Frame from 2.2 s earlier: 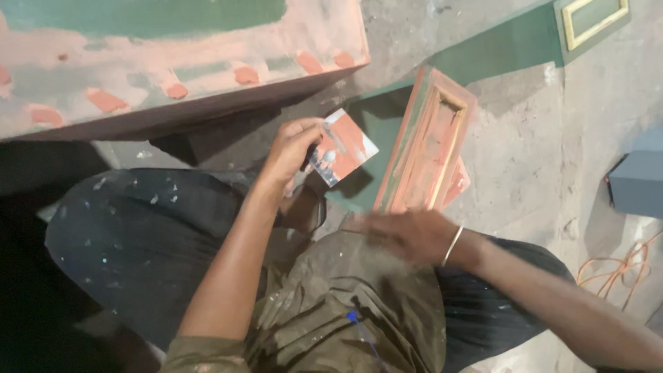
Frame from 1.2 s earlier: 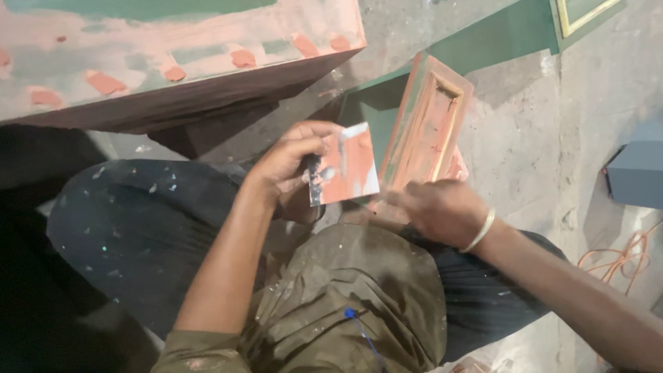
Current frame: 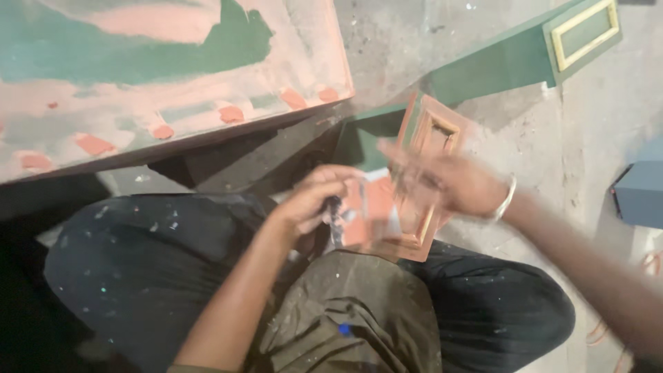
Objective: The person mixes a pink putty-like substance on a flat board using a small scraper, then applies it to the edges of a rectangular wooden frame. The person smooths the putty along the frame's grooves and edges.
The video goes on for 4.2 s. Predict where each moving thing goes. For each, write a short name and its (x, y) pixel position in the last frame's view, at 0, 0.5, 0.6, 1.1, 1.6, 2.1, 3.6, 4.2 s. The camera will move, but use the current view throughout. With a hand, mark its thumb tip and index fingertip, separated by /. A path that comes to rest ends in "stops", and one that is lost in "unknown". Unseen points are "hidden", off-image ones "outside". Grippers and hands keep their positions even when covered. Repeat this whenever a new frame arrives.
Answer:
putty-smeared flat metal scraper: (364, 209) (348, 189) (345, 193) (378, 241) (383, 229) (368, 211) (397, 240) (378, 158)
left hand: (348, 189)/(364, 179) (326, 173)/(347, 156) (326, 176)/(341, 162) (366, 218)/(390, 210) (370, 212)/(390, 203) (350, 195)/(367, 187) (388, 215)/(410, 209) (359, 149)/(375, 136)
right hand: (420, 192)/(398, 146) (390, 233)/(382, 201) (410, 184)/(395, 150) (416, 253)/(406, 198) (465, 180)/(465, 142) (463, 182)/(448, 154) (449, 284)/(443, 226) (432, 194)/(434, 163)

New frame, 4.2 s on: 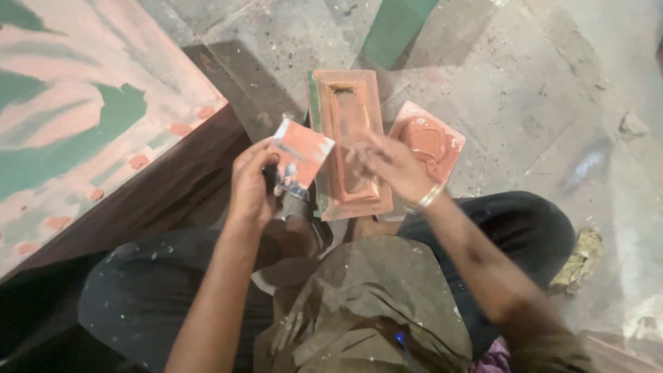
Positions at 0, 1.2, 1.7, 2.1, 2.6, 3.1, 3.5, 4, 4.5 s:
putty-smeared flat metal scraper: (299, 156) (278, 161) (298, 191) (317, 193) (306, 164) (317, 171) (327, 179) stops
left hand: (276, 158)/(287, 140) (257, 161)/(274, 137) (277, 179)/(293, 162) (294, 181)/(312, 166) (280, 162)/(291, 146) (292, 165)/(305, 150) (302, 170)/(315, 159) (305, 177)/(325, 162) (303, 175)/(320, 157)
right hand: (365, 161)/(356, 133) (280, 104)/(339, 83) (364, 189)/(340, 158) (362, 161)/(327, 143) (370, 116)/(350, 98) (384, 112)/(346, 95) (398, 119)/(367, 100) (401, 146)/(377, 125) (390, 131)/(357, 104)

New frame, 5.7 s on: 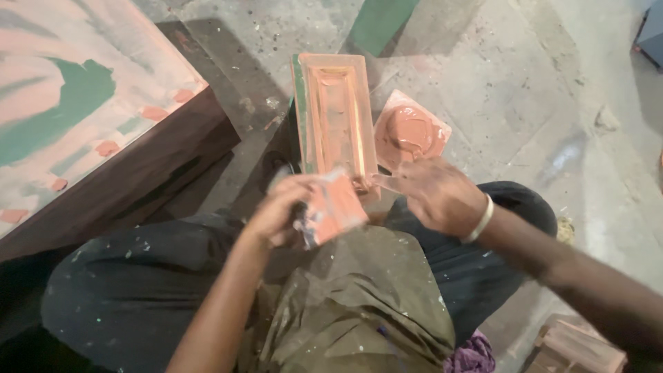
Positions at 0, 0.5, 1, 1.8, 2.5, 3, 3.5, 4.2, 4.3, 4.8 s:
putty-smeared flat metal scraper: (331, 207) (355, 230) (320, 195) (330, 172) (239, 187) hidden hidden (320, 177) (316, 176) (290, 170)
left hand: (310, 195)/(322, 179) (339, 208)/(354, 192) (317, 189)/(335, 179) (301, 165)/(310, 152) (214, 190)/(218, 178) unknown
right hand: (412, 199)/(376, 175) (419, 235)/(406, 187) (432, 230)/(423, 200) (430, 168)/(428, 130) (250, 120)/(232, 112) (237, 139)/(208, 117) (371, 137)/(386, 97) (605, 121)/outside (583, 132)/(648, 105) (428, 229)/(491, 152)

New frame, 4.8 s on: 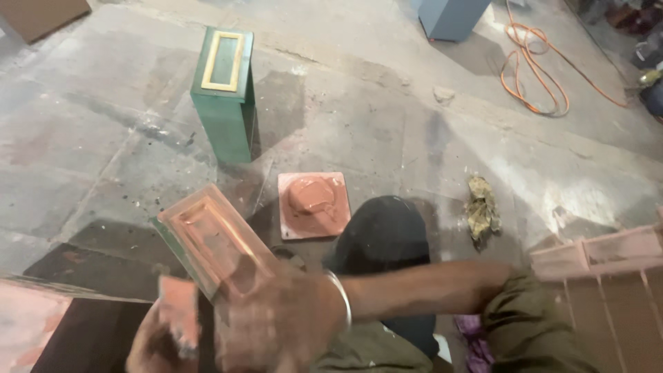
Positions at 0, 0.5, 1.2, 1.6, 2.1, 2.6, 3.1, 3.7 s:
putty-smeared flat metal scraper: (179, 313) (202, 322) (242, 339) (236, 314) (269, 288) (269, 250) (271, 210) (226, 222)
left hand: (162, 313)/(178, 288) (177, 330)/(193, 299) (211, 336)/(225, 316) (203, 306)/(218, 290) (229, 276)/(237, 260) (239, 238)/(252, 221) (247, 211)/(254, 198) (199, 224)/(206, 207)
right hand: (230, 309)/(199, 244) (234, 227)/(215, 178) (267, 291)/(222, 300) (279, 309)/(230, 300) (287, 270)/(240, 228) (297, 222)/(260, 213) (329, 196)/(317, 188) (320, 208)/(327, 187)

